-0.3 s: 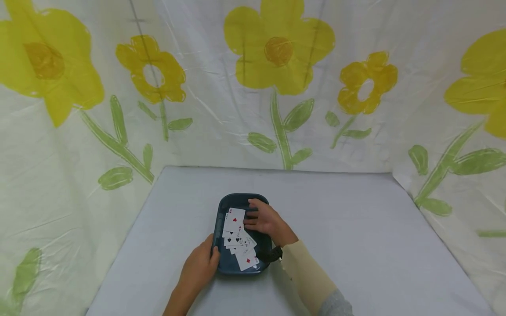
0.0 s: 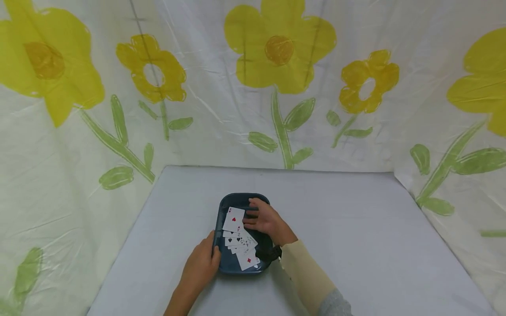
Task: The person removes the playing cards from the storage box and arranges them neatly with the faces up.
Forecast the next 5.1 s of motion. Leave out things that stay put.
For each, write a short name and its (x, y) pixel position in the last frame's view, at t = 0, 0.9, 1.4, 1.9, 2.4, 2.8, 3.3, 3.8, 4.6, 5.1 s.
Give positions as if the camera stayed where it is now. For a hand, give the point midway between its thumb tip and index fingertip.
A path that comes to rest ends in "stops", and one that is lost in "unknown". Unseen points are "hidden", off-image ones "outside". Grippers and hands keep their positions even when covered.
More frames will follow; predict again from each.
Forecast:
ace of hearts playing card: (234, 219) (231, 222) (244, 214) (306, 209) (300, 215) (287, 219) stops
right hand: (246, 203) (231, 216) (246, 211) (307, 206) (300, 213) (286, 216) (284, 217) (286, 218) (286, 219) (247, 208)

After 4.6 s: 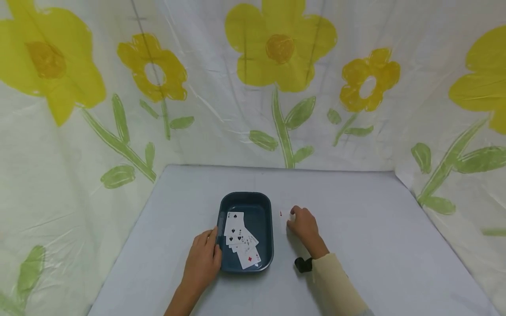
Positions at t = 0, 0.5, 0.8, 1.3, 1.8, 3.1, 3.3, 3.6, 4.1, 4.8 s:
two of spades playing card: (235, 222) (235, 222) (235, 222) (232, 223) (231, 224) (237, 222) (236, 223) (237, 221) (257, 211) (298, 206)
right hand: (287, 218) (248, 207) (241, 209) (235, 214) (234, 218) (238, 218) (237, 217) (240, 214) (260, 204) (301, 201)

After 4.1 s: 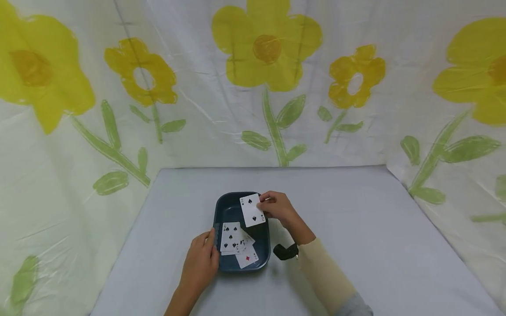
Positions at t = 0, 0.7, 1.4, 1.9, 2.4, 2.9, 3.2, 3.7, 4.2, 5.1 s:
two of spades playing card: (252, 210) (292, 204) (307, 215) (309, 218) stops
right hand: (255, 203) (295, 199) (310, 210) (311, 213) (313, 213) (307, 207) (285, 198) (245, 207) (237, 214) (236, 214)

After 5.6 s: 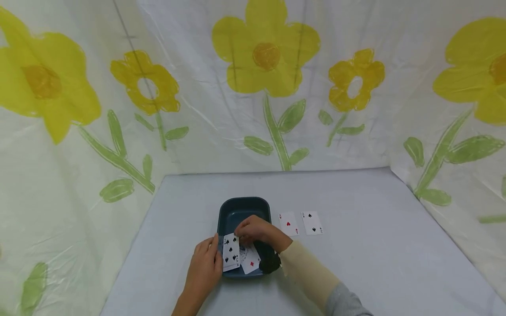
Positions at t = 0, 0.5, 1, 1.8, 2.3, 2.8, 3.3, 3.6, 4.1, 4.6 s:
five of spades playing card: (231, 250) (233, 242) (238, 240) (240, 232) (259, 221) (283, 217) (303, 217) (313, 218) (328, 220) (339, 223)
right hand: (232, 235) (234, 232) (237, 225) (241, 221) (261, 211) (285, 208) (307, 208) (316, 209) (330, 213) (342, 216)

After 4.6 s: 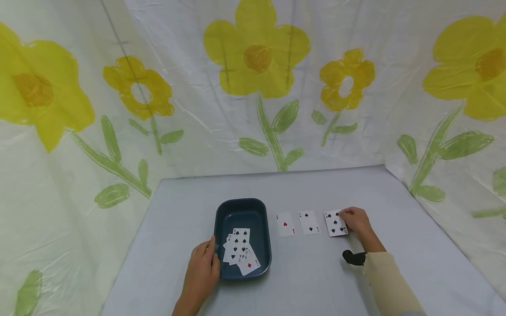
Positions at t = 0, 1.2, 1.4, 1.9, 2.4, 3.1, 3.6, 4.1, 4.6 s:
right hand: (339, 215) (338, 211) (340, 211) (342, 212) (333, 205) (303, 198) (283, 197) (256, 205) (244, 213)

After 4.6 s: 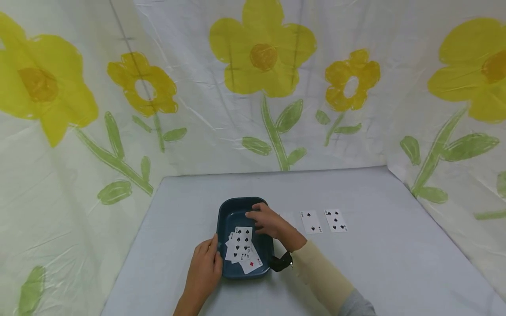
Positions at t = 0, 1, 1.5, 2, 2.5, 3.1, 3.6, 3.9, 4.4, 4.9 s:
six of spades playing card: (243, 240) (236, 243) (231, 245) (231, 245) (230, 247) (234, 241) (236, 238) (237, 237) (246, 235) (261, 231)
right hand: (246, 211) (241, 222) (240, 222) (239, 224) (229, 235) (232, 232) (235, 228) (236, 227) (244, 224) (259, 220)

